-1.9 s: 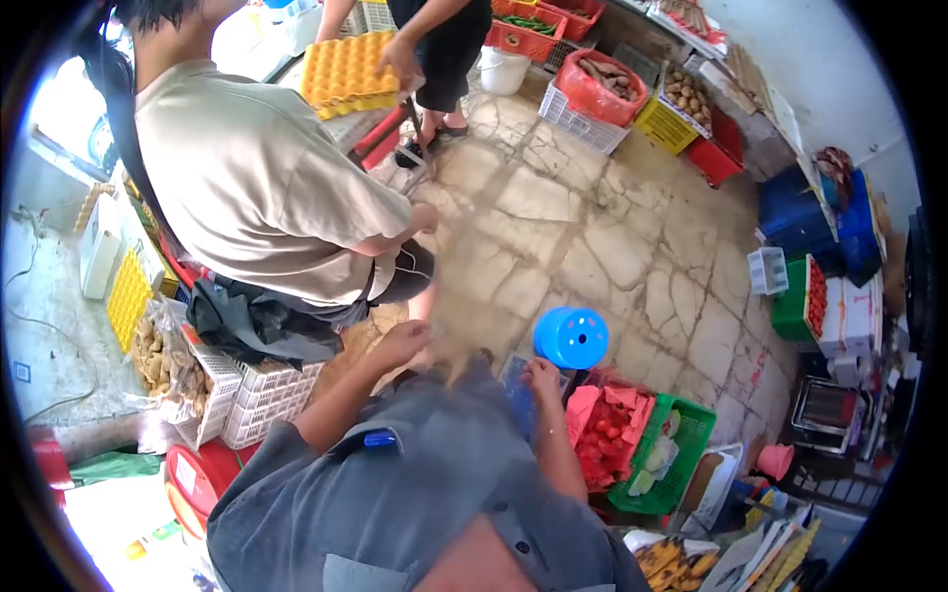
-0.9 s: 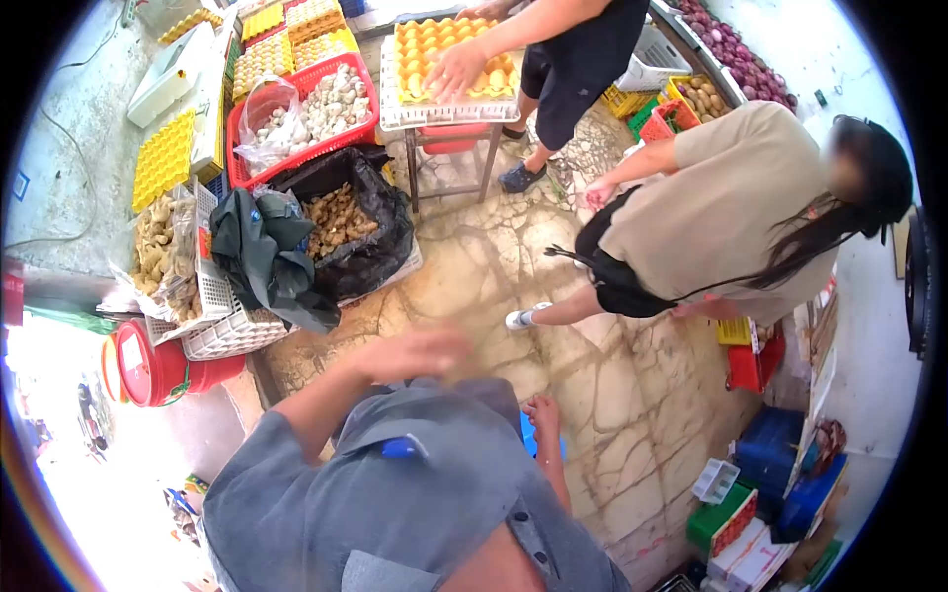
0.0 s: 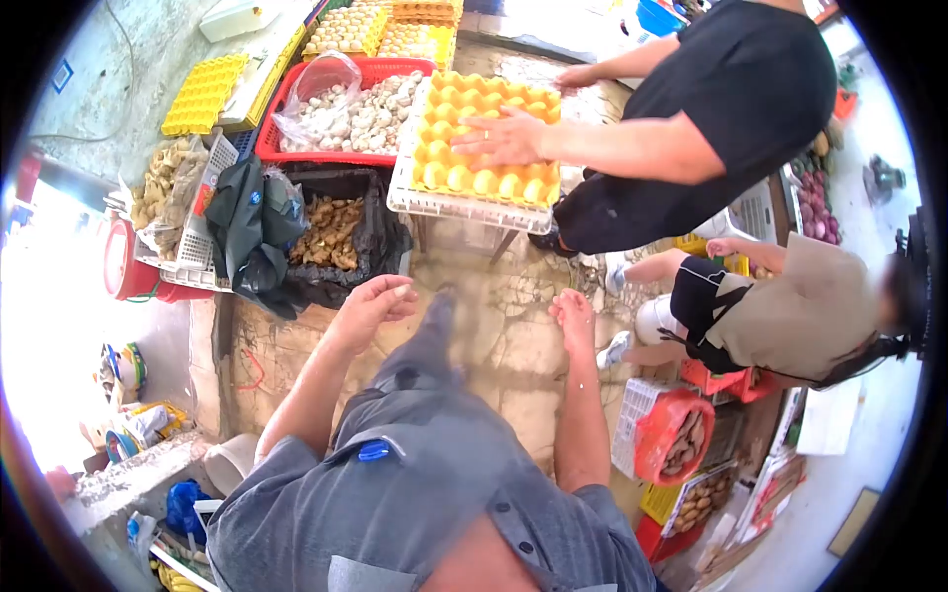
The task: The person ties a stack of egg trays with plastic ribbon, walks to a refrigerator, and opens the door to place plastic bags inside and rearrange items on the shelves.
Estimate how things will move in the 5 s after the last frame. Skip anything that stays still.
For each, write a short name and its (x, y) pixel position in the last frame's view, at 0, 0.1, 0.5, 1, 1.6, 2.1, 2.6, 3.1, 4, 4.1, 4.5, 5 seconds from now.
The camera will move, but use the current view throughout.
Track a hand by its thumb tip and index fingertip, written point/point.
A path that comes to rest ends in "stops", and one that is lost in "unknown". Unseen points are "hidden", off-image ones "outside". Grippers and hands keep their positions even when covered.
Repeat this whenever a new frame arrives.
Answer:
red plastic ribbon: hidden hidden hidden hidden hidden hidden (517, 154) (517, 122) (466, 81) (435, 109) (442, 211) (495, 137)
left hand: (401, 288)/(410, 285) (407, 273)/(414, 271) (456, 204)/(461, 209) (469, 179)/(471, 196) (470, 174)/(470, 188) (481, 136)/(457, 135) (501, 109)/(473, 102) (501, 116)/(472, 106) (412, 113)/(420, 111) (336, 256)/(332, 244) (401, 451)/(417, 445) (506, 145)/(494, 145)
right hand: (563, 295)/(562, 291) (564, 282)/(563, 279) (579, 236)/(576, 237) (578, 184)/(575, 188) (599, 170)/(596, 175) (567, 169)/(566, 175) (514, 146)/(517, 154) (513, 102)/(516, 103) (506, 45)/(502, 50) (499, 34)/(496, 38) (498, 39)/(498, 44) (497, 129)/(493, 132)

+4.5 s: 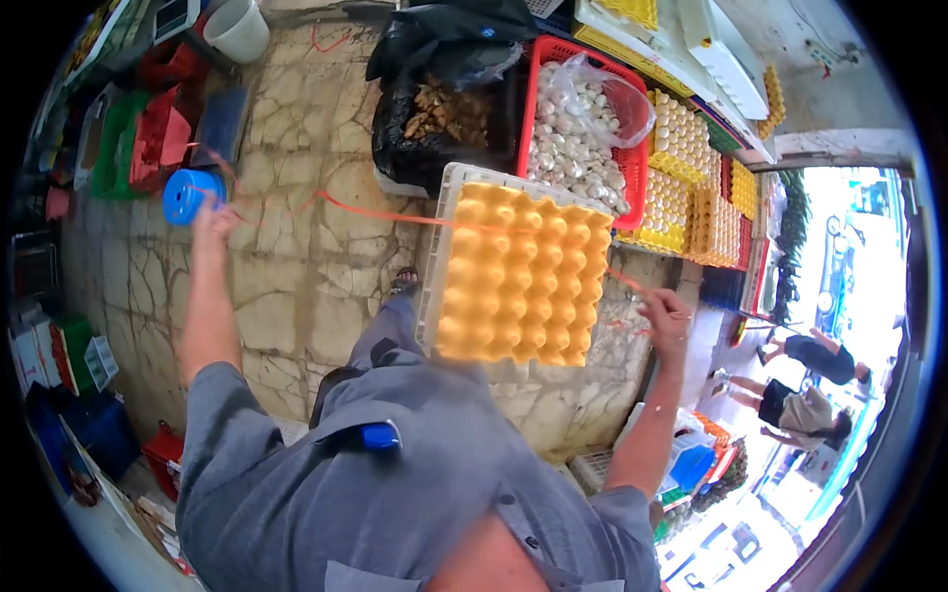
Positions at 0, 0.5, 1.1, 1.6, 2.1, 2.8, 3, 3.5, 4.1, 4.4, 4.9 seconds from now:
red plastic ribbon: (430, 221) (507, 282) (544, 182) (608, 246) (435, 238) (605, 280) (631, 288) (603, 265) (529, 253) (433, 257) (526, 249)
left hand: (210, 187)/(215, 203) (491, 295)/(494, 279) (473, 159)/(465, 163) (457, 189)/(449, 195) (433, 237)/(428, 240) (427, 261)/(423, 269) (429, 270)/(418, 276) (609, 264)/(598, 249) (485, 269)/(484, 269) (345, 240)/(360, 240) (540, 279)/(539, 272)
right hand: (650, 295)/(644, 294) (520, 285)/(519, 281) (632, 205)/(630, 212) (610, 248)/(612, 255) (598, 285)/(602, 291) (610, 281)/(616, 287) (655, 288)/(657, 291) (560, 278)/(552, 272) (566, 235)/(553, 247) (576, 281)/(570, 279) (550, 292)/(551, 278)

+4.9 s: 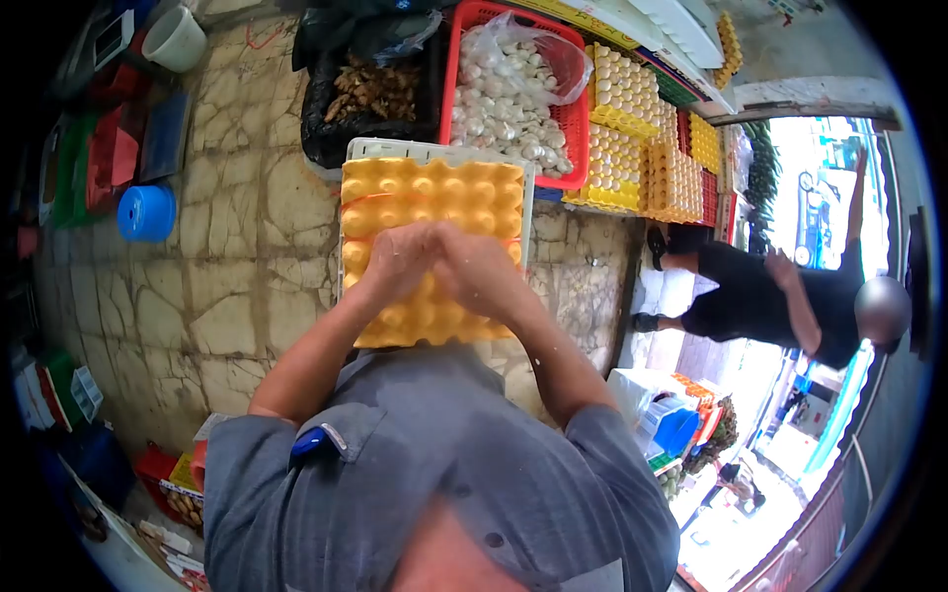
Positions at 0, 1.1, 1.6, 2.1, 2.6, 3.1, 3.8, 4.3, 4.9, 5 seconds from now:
red plastic ribbon: (415, 216) (432, 196) (441, 191) (465, 225) (459, 230) (461, 225) (455, 231) (445, 238) (440, 248) (437, 247)
left hand: (439, 247)/(438, 239) (456, 220)/(456, 240) (450, 223)/(447, 243) (447, 208)/(455, 226) (449, 216)/(457, 231) (445, 223)/(450, 232) (414, 210)/(410, 229) (420, 158)/(421, 175) (456, 147)/(451, 158) (456, 150)/(450, 160)
right hand: (443, 260)/(442, 244) (497, 121)/(501, 117) (467, 195)/(465, 188) (650, 441)/(643, 445) (528, 403)/(521, 397) (535, 279)/(527, 272) (553, 224)/(542, 225) (534, 291)/(521, 288) (451, 360)/(444, 351) (449, 369)/(444, 362)

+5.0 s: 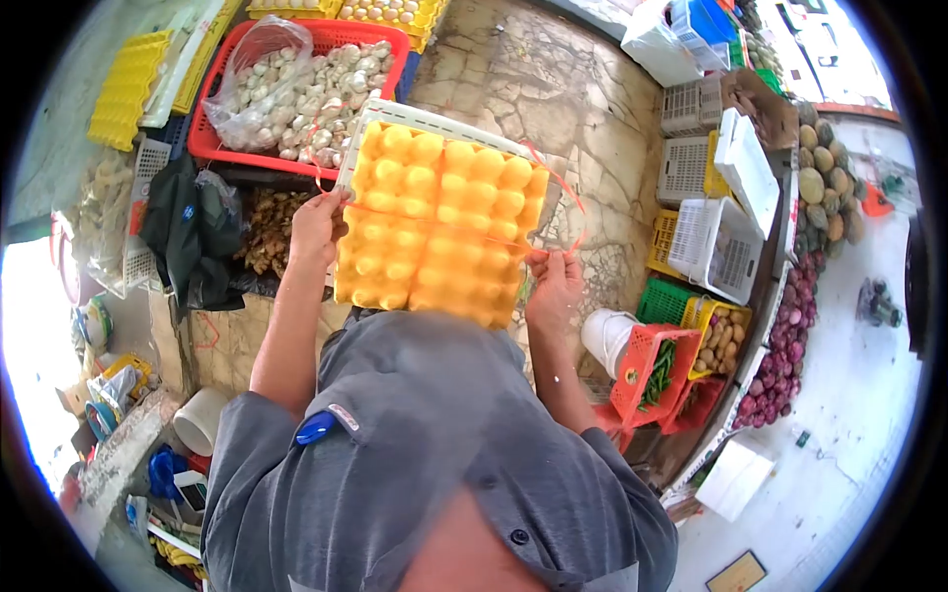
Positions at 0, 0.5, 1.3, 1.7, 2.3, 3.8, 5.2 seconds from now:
stack of yellow egg trays: (438, 225) (439, 224) (437, 223) (472, 201) (421, 229) (422, 221) (430, 225)
red plastic ribbon: (431, 229) (427, 226) (426, 225) (464, 218) (440, 197) (417, 226) (429, 151)
left hand: (337, 189)/(346, 196) (351, 191)/(352, 199) (356, 194)/(359, 202) (382, 189)/(392, 189) (386, 212)/(408, 203) (444, 118)/(436, 129) (434, 140)/(429, 149)
right hand: (555, 253)/(546, 255) (524, 240)/(523, 249) (513, 243)/(508, 243) (555, 210)/(549, 206) (418, 137)/(420, 145) (446, 103)/(436, 112) (457, 65)/(459, 66)

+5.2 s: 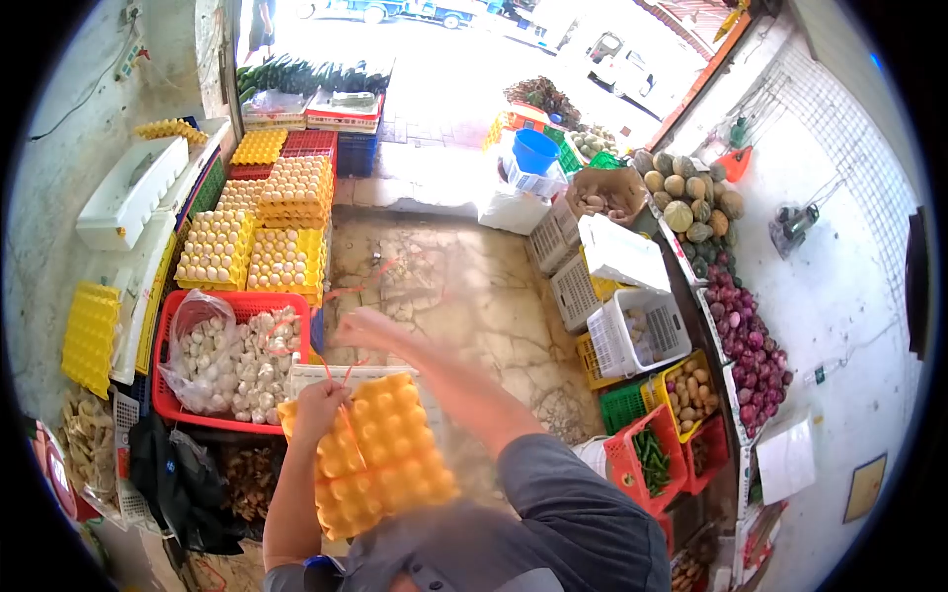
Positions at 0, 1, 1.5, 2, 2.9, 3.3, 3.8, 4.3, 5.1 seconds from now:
stack of yellow egg trays: (370, 451) (353, 454) (347, 461) (361, 455) (374, 423) (365, 460) stops
red plastic ribbon: (345, 400) (355, 438) (355, 463) (367, 462) (394, 420) (392, 455) (397, 460) (377, 446) (361, 445)
left hand: (345, 391)/(345, 398) (330, 403)/(339, 409) (267, 426)/(274, 428) (272, 429)/(278, 432) (319, 453)/(328, 440) (349, 490)/(360, 479) (340, 430)/(345, 418) (323, 360)/(321, 370) (327, 387)/(325, 386)
right hand: (340, 332)/(342, 331) (328, 352)/(331, 366) (344, 388)/(353, 390) (423, 386)/(417, 390) (364, 331)/(362, 337) (328, 384)/(331, 391) (336, 384)/(340, 391) (319, 387)/(322, 387) (340, 358)/(331, 367)

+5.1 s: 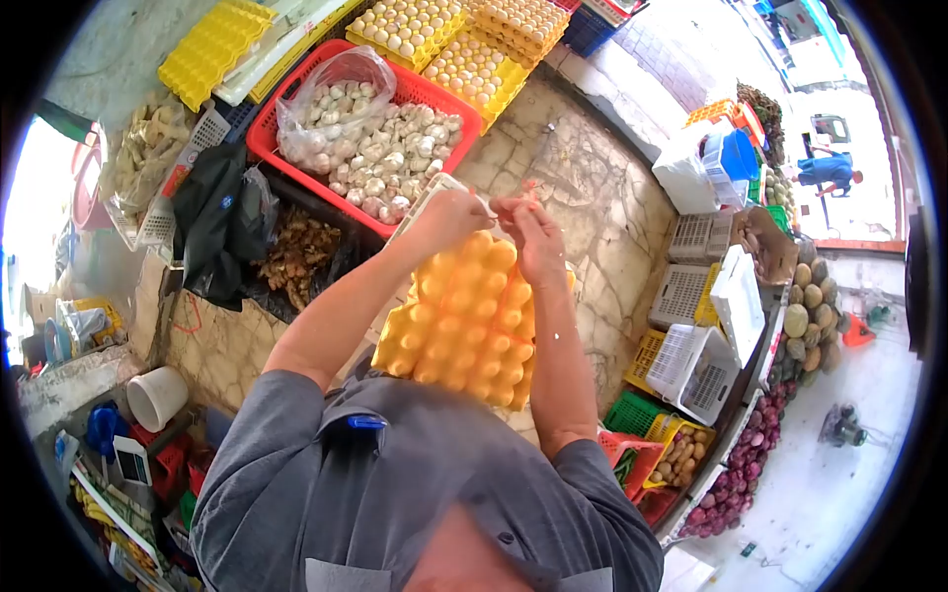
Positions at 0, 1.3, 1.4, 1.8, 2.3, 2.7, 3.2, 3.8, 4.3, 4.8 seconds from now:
stack of yellow egg trays: (468, 320) (476, 314) (475, 314) (473, 312) (473, 312) (489, 290) (451, 322) (450, 326) stops
red plastic ribbon: (477, 303) (484, 324) (483, 324) (483, 322) (486, 324) (515, 292) (485, 321) (472, 318) (453, 315) (451, 315)
left hand: (486, 224)/(482, 221) (407, 211)/(408, 220) (409, 213)/(408, 222) (421, 221)/(419, 226) (420, 227)/(427, 228) (401, 253)/(417, 246) (392, 317)/(410, 318) (468, 201)/(467, 205) (468, 221)/(458, 223) (462, 235)/(456, 230)
right hand: (525, 207)/(507, 209) (577, 293)/(566, 295) (571, 292)/(561, 293) (560, 285)/(552, 285) (562, 279)/(554, 274) (540, 202)/(529, 197) (454, 222)/(453, 228) (455, 225)/(454, 230) (471, 194)/(462, 204) (470, 195)/(467, 209)

